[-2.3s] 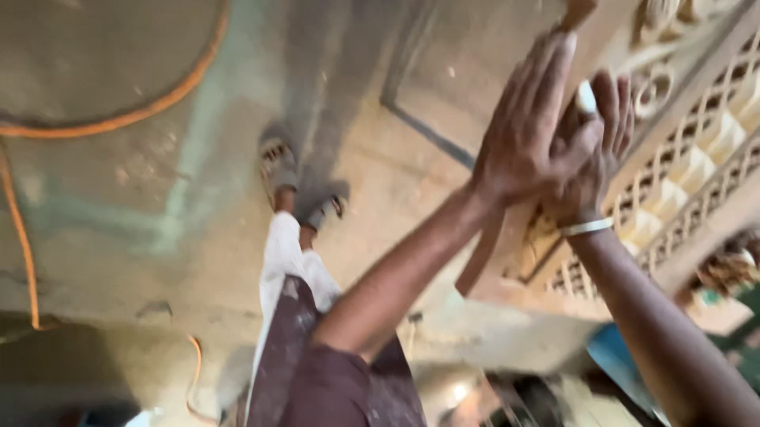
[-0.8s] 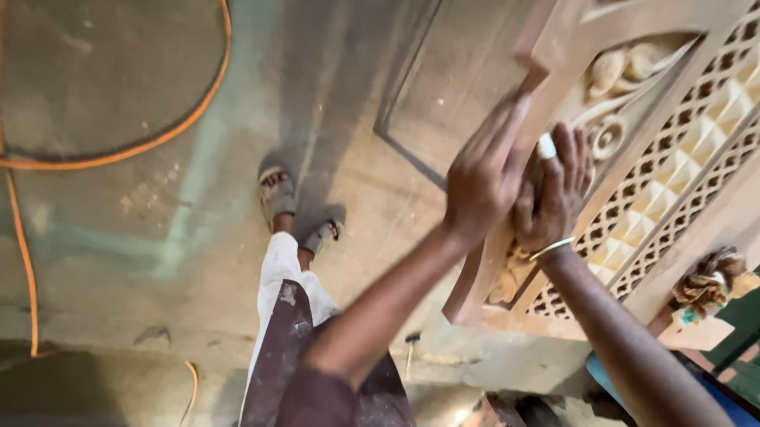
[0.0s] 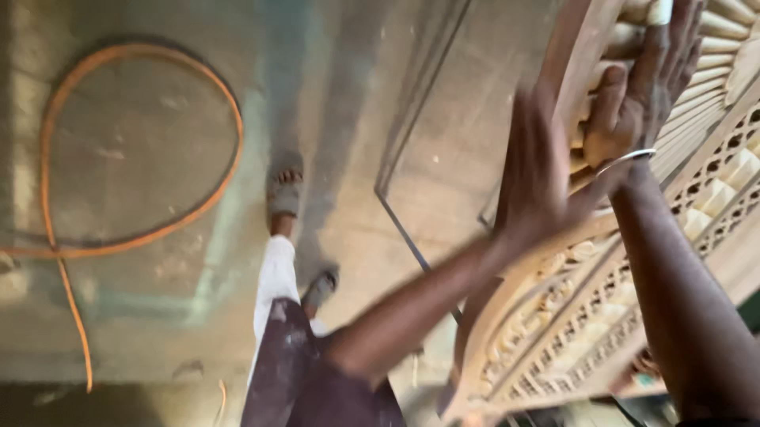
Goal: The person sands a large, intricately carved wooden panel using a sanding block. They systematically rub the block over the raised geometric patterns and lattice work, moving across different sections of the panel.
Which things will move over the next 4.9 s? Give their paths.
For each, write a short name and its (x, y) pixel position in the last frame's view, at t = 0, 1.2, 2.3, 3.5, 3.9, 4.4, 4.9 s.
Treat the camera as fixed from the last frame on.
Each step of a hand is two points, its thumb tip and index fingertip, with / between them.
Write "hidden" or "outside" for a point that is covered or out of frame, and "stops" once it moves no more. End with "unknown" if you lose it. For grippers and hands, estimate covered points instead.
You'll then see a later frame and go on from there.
left hand: (608, 191)/(539, 113) outside outside unknown
right hand: (620, 65)/outside (630, 60)/(668, 3) outside outside outside outside unknown

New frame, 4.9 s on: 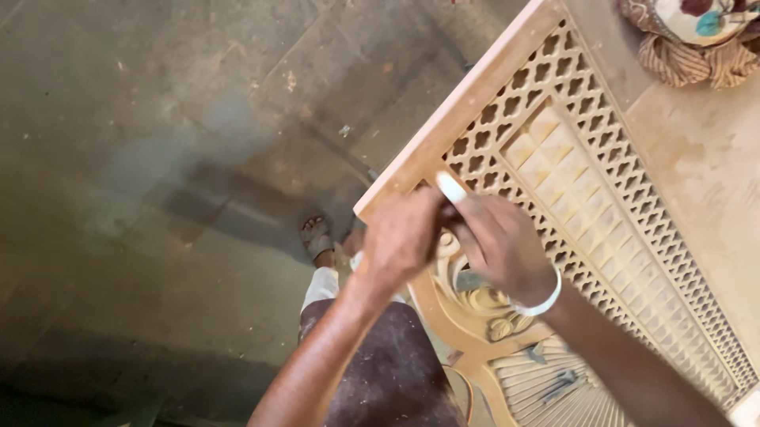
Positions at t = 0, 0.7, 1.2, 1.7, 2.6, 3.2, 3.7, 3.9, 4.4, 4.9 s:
small folded sandpaper piece: (446, 213) hidden hidden (498, 241) (510, 158) (559, 231) (533, 221) (541, 220) hidden hidden
left hand: (449, 208)/(441, 201) (433, 169)/(407, 141) (423, 163)/(407, 145) (463, 205)/(463, 153) (472, 188)/(479, 166) (493, 207)/(498, 179) (513, 238)/(523, 209) (513, 230)/(518, 213) (510, 229)/(513, 214) (515, 233)/(516, 220)
right hand: (465, 226)/(454, 196) (484, 84)/(478, 82) (472, 104)/(470, 102) (481, 234)/(475, 233) (508, 147)/(519, 158) (551, 223)/(559, 224) (544, 213)/(546, 218) (541, 221)/(544, 224) (531, 208)/(535, 204) (527, 206)/(534, 208)

